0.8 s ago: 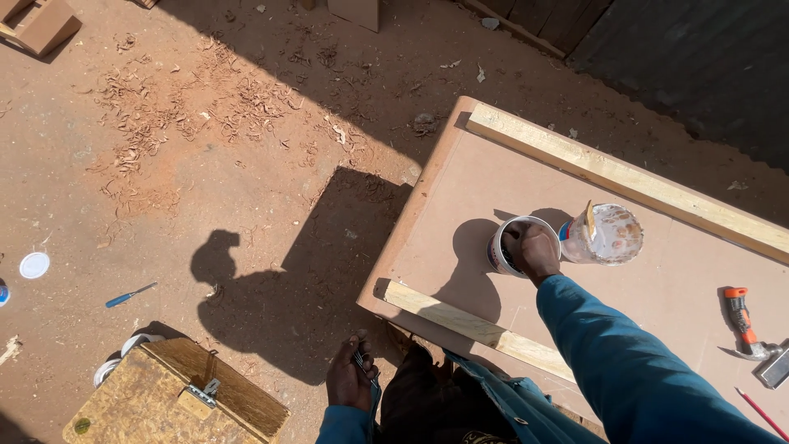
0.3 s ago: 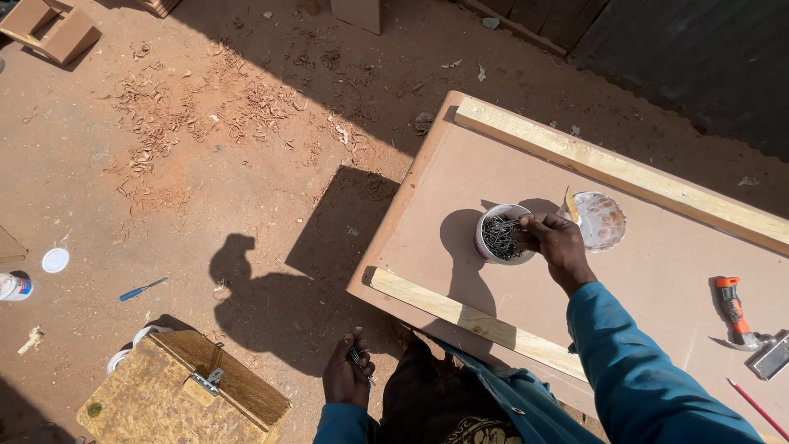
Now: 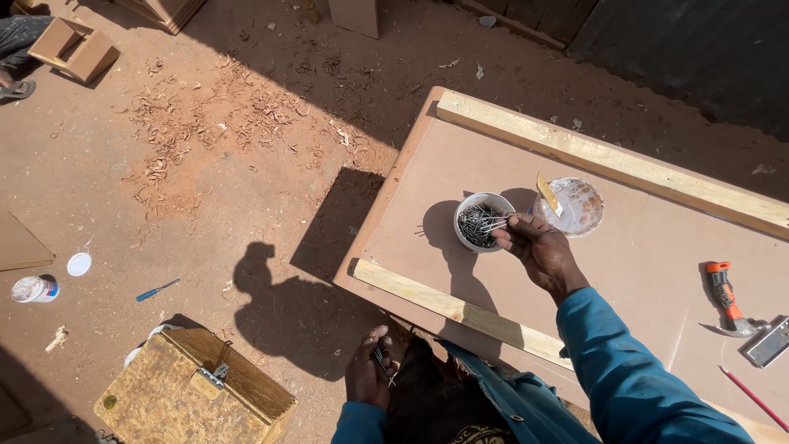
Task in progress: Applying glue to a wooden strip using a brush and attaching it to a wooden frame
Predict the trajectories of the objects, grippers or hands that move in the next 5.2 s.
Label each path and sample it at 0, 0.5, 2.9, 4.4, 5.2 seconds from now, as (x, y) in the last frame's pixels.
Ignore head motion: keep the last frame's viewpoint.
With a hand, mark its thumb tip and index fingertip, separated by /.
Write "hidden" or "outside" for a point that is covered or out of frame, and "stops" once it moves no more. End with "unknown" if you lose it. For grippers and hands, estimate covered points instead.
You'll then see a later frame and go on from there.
claw hammer with orange and black handle: (726, 301) (726, 301) (604, 282) (539, 319) hidden
bunch of steel nails: (383, 366) (475, 329) hidden hidden (463, 338)
small bunch of steel nails: (496, 222) (487, 316) hidden hidden hidden
left hand: (375, 335)/(383, 328) (489, 331)/(486, 329) (390, 328)/(393, 319) (485, 230)/(470, 213) (436, 316)/(459, 301)
right hand: (514, 221)/(508, 215) (502, 305)/(495, 303) (588, 304)/(607, 315) (540, 342)/(536, 319) (488, 349)/(488, 360)

